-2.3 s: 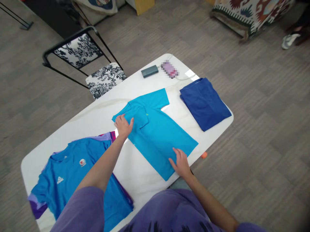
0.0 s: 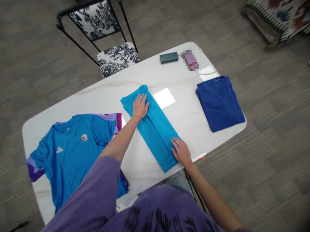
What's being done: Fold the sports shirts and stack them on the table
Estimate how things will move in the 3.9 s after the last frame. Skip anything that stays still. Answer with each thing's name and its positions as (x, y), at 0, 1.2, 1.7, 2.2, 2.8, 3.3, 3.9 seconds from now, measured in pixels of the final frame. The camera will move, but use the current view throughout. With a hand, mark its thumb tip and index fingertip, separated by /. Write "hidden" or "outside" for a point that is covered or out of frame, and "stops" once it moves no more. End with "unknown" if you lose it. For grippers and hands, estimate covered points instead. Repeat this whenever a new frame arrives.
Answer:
turquoise sports shirt with white print: (153, 128) (157, 129) (163, 137) (162, 147) (151, 149) (152, 127) (154, 134)
left hand: (148, 103)/(146, 95) (151, 136)/(142, 132) (176, 176)/(172, 182) (175, 191)/(169, 193) unknown
right hand: (173, 149)/(171, 140) (169, 151)/(170, 138) (194, 153)/(194, 152) (195, 170)/(194, 163) (184, 153)/(183, 144) (155, 109)/(159, 105) (166, 121)/(168, 114)

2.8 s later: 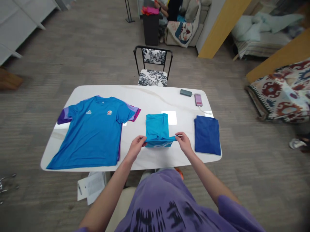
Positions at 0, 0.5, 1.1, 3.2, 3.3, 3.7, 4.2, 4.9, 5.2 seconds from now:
turquoise sports shirt with white print: (158, 131) (158, 127) (160, 128) (213, 134) stops
right hand: (176, 137)/(176, 135) (166, 116)/(168, 115) (172, 122)/(174, 120) (205, 128)/(207, 124) (202, 129)/(204, 124) (138, 124)/(139, 125) (125, 111)/(127, 111) (126, 113)/(130, 113) (129, 107)/(129, 108)

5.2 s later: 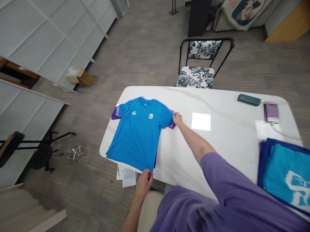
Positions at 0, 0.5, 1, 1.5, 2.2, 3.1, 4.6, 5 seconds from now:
blue sports shirt with chest logos: (139, 132) (160, 141) (199, 147) (204, 143) (204, 143) (204, 143) (219, 143) (224, 142)
left hand: (153, 175)/(152, 177) (191, 193)/(189, 192) (262, 207)/(259, 205) (209, 125)/(204, 119) (204, 108)/(200, 101) (185, 162)/(183, 152) unknown
right hand: (173, 116)/(173, 116) (198, 118)/(197, 114) (250, 126)/(248, 120) (233, 126)/(234, 119) (225, 112)/(227, 105) (222, 191)/(220, 183) (202, 185)/(200, 180) (212, 184)/(212, 179)

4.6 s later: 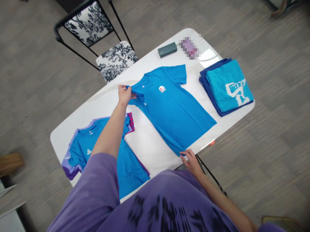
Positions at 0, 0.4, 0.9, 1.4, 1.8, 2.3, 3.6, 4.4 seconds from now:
blue sports shirt with chest logos: (172, 110) (175, 105) (169, 102) (167, 104) (165, 103) (164, 105) (161, 102) (169, 106)
right hand: (183, 157)/(180, 154) (190, 146)/(189, 141) (166, 110)/(165, 108) (152, 80)/(153, 79) (150, 79)/(151, 78) (129, 92)/(132, 89) (130, 87)/(131, 83) (177, 138)/(174, 133)

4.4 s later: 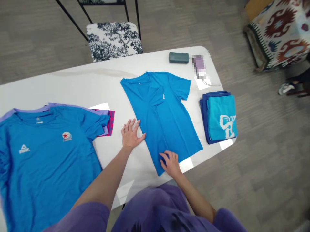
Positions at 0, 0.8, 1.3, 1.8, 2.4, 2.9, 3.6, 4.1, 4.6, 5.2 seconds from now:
blue sports shirt with chest logos: (165, 120) (176, 120) (172, 123) (157, 125) (158, 127) (155, 127) (155, 125) (154, 124) (154, 124) (161, 132)
left hand: (145, 133)/(140, 120) (197, 88)/(193, 86) (174, 69)/(174, 74) (138, 94)/(134, 92) (160, 76)/(156, 75) (160, 79)/(155, 78) (159, 72)/(157, 71) (159, 94)/(154, 83) (162, 167)/(154, 163) (181, 195)/(176, 205)
right hand: (162, 160)/(161, 153) (210, 146)/(210, 147) (204, 160)/(202, 160) (181, 165)/(178, 165) (174, 140)/(173, 138) (174, 140)/(174, 139) (174, 140)/(174, 139) (174, 140)/(175, 139) (176, 147)/(177, 143) (196, 169)/(197, 168)

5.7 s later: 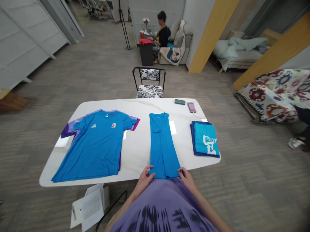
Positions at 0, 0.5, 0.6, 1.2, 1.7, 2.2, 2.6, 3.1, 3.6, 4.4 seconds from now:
blue sports shirt with chest logos: (162, 146) (160, 129) (160, 129) (160, 131) (162, 131) (199, 166) (210, 136) (207, 137) stops
left hand: (156, 173)/(156, 169) (151, 115)/(151, 118) (152, 113)/(151, 114) (155, 117)/(153, 117) (158, 126)/(156, 124) (196, 152)/(194, 149) (209, 122)/(201, 120) (180, 159)/(176, 158) (149, 188)/(147, 193) (107, 169)/(109, 169)
right hand: (179, 171)/(178, 171) (171, 117)/(171, 117) (169, 113)/(170, 112) (167, 117)/(168, 117) (176, 127)/(178, 127) (235, 164)/(234, 160) (230, 125)/(232, 125) (208, 129)/(208, 124) (200, 136)/(200, 128) (124, 123)/(126, 123)

